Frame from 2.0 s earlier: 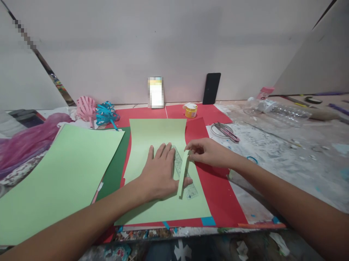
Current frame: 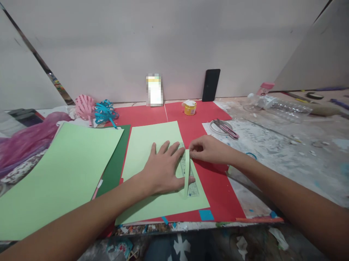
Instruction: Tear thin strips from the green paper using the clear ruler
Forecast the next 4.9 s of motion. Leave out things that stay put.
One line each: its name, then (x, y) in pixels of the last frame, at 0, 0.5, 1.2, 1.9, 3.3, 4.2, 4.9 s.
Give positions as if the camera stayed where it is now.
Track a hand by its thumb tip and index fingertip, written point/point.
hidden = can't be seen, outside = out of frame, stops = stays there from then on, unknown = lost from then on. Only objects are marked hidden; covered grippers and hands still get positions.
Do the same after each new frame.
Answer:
clear plastic ruler: (190, 173) (189, 173) (189, 173) (188, 173) (188, 172) (187, 172) (181, 183)
left hand: (196, 181)/(185, 150) (195, 180)/(186, 150) (196, 180)/(186, 150) (193, 178)/(185, 149) (193, 178)/(186, 150) (192, 178)/(187, 150) (187, 188)/(181, 171)

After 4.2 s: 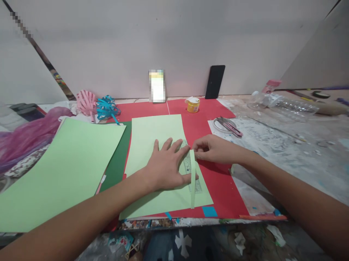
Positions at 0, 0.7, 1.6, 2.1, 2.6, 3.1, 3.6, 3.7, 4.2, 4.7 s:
clear plastic ruler: (191, 169) (185, 179) (187, 169) (187, 168) (186, 169) (186, 168) (184, 168) (184, 168) (177, 169) (177, 169)
thin green paper strip: (193, 173) (196, 167) (194, 168) (193, 167) (193, 168) (210, 168) (219, 157) (211, 139) (191, 132) (191, 112)
left hand: (195, 175)/(190, 147) (191, 185)/(185, 168) (188, 171)/(188, 167) (187, 170)/(185, 170) (188, 169)/(187, 169) (189, 169)/(192, 167) (189, 169)/(192, 166) (190, 170)/(192, 165) (193, 136)/(190, 130) (188, 110)/(181, 116)
right hand: (197, 156)/(199, 159) (198, 155)/(200, 158) (198, 154)/(199, 157) (198, 154)/(199, 158) (198, 156)/(198, 159) (198, 160)/(194, 163) (201, 148)/(203, 151) (201, 140)/(206, 147) (197, 149)/(207, 156) (198, 111)/(204, 111)

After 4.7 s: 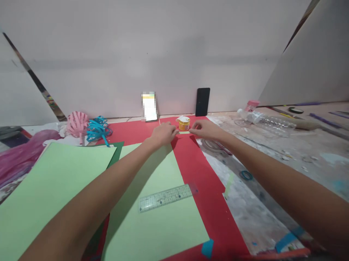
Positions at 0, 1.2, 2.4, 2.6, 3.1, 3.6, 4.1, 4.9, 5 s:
clear plastic ruler: (168, 197) (168, 197) (195, 150) (194, 154) (193, 156) (192, 155) (170, 187) (176, 190) (178, 187)
light green paper sheet: (152, 197) (152, 197) (157, 194) (154, 197) (156, 185) (176, 229) (165, 236) (162, 237) (162, 234)
thin green paper strip: (182, 133) (175, 131) (167, 136) stops
left hand: (178, 130)/(173, 136) (177, 130)/(175, 130) (161, 193)/(160, 166) outside/(175, 200) (156, 255)/(170, 240) outside/(197, 248) (167, 201)/(164, 175) (179, 200)/(169, 169) (182, 197)/(173, 167)
right hand: (188, 132)/(194, 131) (182, 121)/(186, 111) (196, 159)/(203, 171) (194, 159)/(202, 168) (195, 160)/(202, 170) (196, 162)/(203, 177) (177, 183)/(191, 193) (182, 144)/(181, 147) (183, 145)/(182, 147)

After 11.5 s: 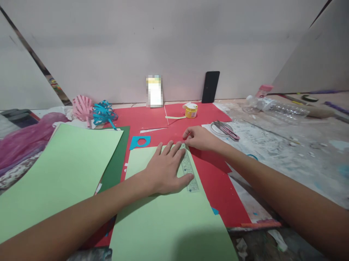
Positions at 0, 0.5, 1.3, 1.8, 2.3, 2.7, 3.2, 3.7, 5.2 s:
right hand: (188, 143)/(185, 140) (189, 142)/(186, 140) (188, 142)/(186, 140) (189, 143)/(186, 140) (188, 142)/(185, 140) (187, 142)/(184, 139) (187, 142)/(183, 139) (190, 145)/(186, 139) (191, 153)/(187, 145)

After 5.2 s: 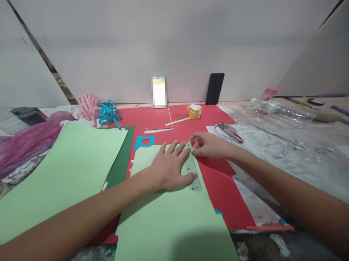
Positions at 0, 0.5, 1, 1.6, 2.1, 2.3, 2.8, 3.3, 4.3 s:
thin green paper strip: (190, 146) (192, 153) (191, 150) (190, 152) (191, 156) (191, 156) (186, 160) (191, 162) (185, 172)
right hand: (195, 154)/(191, 146) (197, 158)/(192, 148) (196, 156)/(192, 149) (196, 159)/(191, 152) (200, 164)/(194, 155) (200, 165)/(194, 157) (198, 164)/(193, 159) (200, 166)/(193, 158) (202, 175)/(195, 166)

